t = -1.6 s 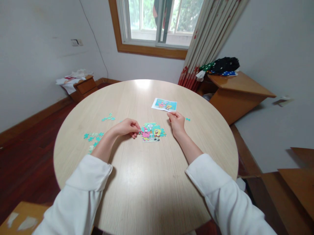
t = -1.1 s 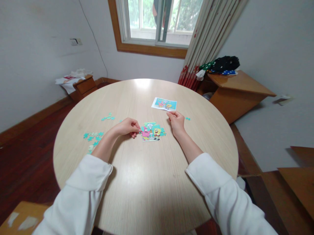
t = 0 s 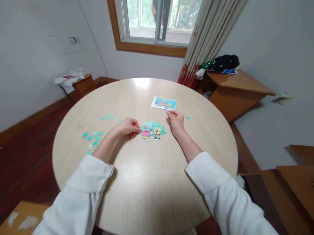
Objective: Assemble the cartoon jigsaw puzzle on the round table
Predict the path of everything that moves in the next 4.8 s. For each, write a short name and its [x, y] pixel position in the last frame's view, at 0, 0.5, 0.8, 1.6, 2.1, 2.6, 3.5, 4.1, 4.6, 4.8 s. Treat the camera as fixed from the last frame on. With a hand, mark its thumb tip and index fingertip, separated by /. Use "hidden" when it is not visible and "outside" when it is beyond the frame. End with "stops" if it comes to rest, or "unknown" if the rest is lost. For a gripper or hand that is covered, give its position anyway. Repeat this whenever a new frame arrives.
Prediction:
left hand: [140, 132]/[138, 131] [142, 133]/[138, 131] [142, 133]/[138, 131] [142, 132]/[138, 130] [139, 125]/[137, 126] [136, 118]/[133, 119] [136, 118]/[134, 120] [137, 121]/[137, 123] [136, 116]/[134, 121] [127, 112]/[125, 117]

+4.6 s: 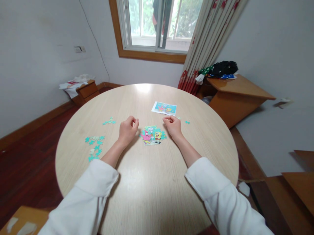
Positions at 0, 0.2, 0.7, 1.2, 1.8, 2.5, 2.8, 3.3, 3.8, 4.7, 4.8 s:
left hand: [137, 120]/[135, 125] [129, 116]/[127, 122] [120, 118]/[121, 118] [121, 117]/[121, 121] [121, 118]/[121, 120] [125, 119]/[124, 124] [130, 121]/[129, 126] [132, 122]/[131, 126] stops
right hand: [163, 119]/[164, 120] [163, 119]/[164, 120] [164, 119]/[164, 120] [164, 119]/[164, 120] [163, 120]/[164, 121] [189, 118]/[185, 116] [182, 120]/[180, 118] [180, 120]/[180, 119] [180, 120]/[180, 119] [180, 118]/[181, 119] [181, 116]/[182, 117]

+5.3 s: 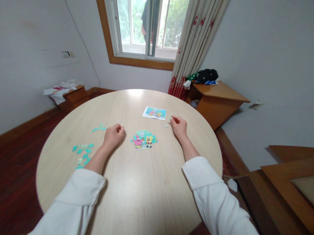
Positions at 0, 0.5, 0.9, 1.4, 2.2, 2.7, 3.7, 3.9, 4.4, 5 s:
pale green jigsaw edge piece: [170, 118] [171, 118] [172, 118] [167, 120] [141, 129] [140, 132] [135, 141] [134, 147] stops
left hand: [123, 128]/[121, 133] [123, 128]/[121, 133] [123, 128]/[120, 133] [123, 128]/[121, 133] [137, 132]/[138, 129] [137, 132]/[139, 133] [136, 140]/[132, 144] [135, 146]/[131, 149] [137, 148]/[131, 151] [136, 149]/[130, 152]
right hand: [170, 118]/[170, 117] [171, 118]/[170, 116] [172, 117]/[172, 117] [167, 118]/[168, 119] [142, 131]/[141, 128] [141, 133]/[139, 131] [141, 136]/[138, 134] stops

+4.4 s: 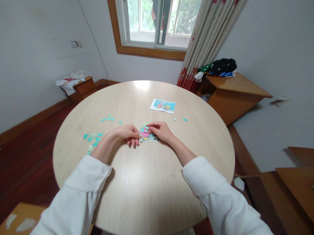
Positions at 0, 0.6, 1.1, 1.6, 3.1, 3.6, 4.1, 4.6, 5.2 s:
left hand: [144, 140]/[138, 142] [143, 140]/[138, 143] [144, 142]/[137, 143] [144, 142]/[137, 142] [136, 119]/[129, 124] [111, 108]/[112, 111] [101, 111]/[103, 109] unknown
right hand: [149, 128]/[145, 127] [149, 129]/[145, 128] [149, 129]/[145, 128] [150, 129]/[146, 128] [150, 128]/[147, 127] [154, 123]/[153, 122] [168, 115]/[168, 113] [170, 115]/[170, 112] [189, 111]/[190, 110]

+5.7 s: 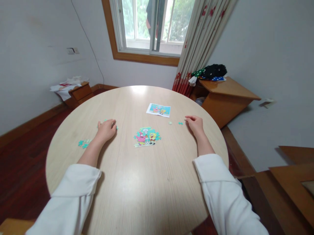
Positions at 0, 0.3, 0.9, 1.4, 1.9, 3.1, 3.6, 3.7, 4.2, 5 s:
left hand: [115, 125]/[118, 123] [114, 125]/[118, 124] [114, 125]/[118, 124] [114, 125]/[118, 124] [114, 125]/[118, 124] [114, 125]/[117, 124] [114, 125]/[117, 124] [114, 125]/[118, 124] [114, 125]/[117, 124] [139, 133]/[142, 131]

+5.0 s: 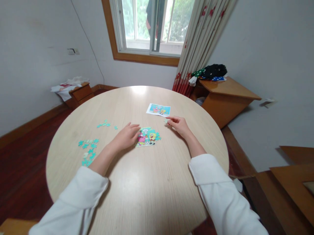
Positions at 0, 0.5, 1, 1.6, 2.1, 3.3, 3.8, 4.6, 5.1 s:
pale green jigsaw piece: [166, 121] [159, 133] [154, 135] [151, 137] [151, 136] [152, 140] stops
left hand: [139, 133]/[142, 131] [149, 142]/[151, 135] [145, 138]/[147, 132] [144, 138]/[146, 131] [145, 138]/[146, 132] [145, 138]/[147, 132] [144, 138]/[149, 137] [131, 129]/[135, 129] [125, 126]/[129, 125]
right hand: [166, 122]/[166, 119] [160, 132]/[162, 132] [155, 135]/[157, 134] [154, 137]/[153, 137] [153, 137]/[153, 135] [154, 129]/[159, 128] [154, 126]/[161, 126] [178, 124]/[180, 122] [178, 125]/[179, 125]

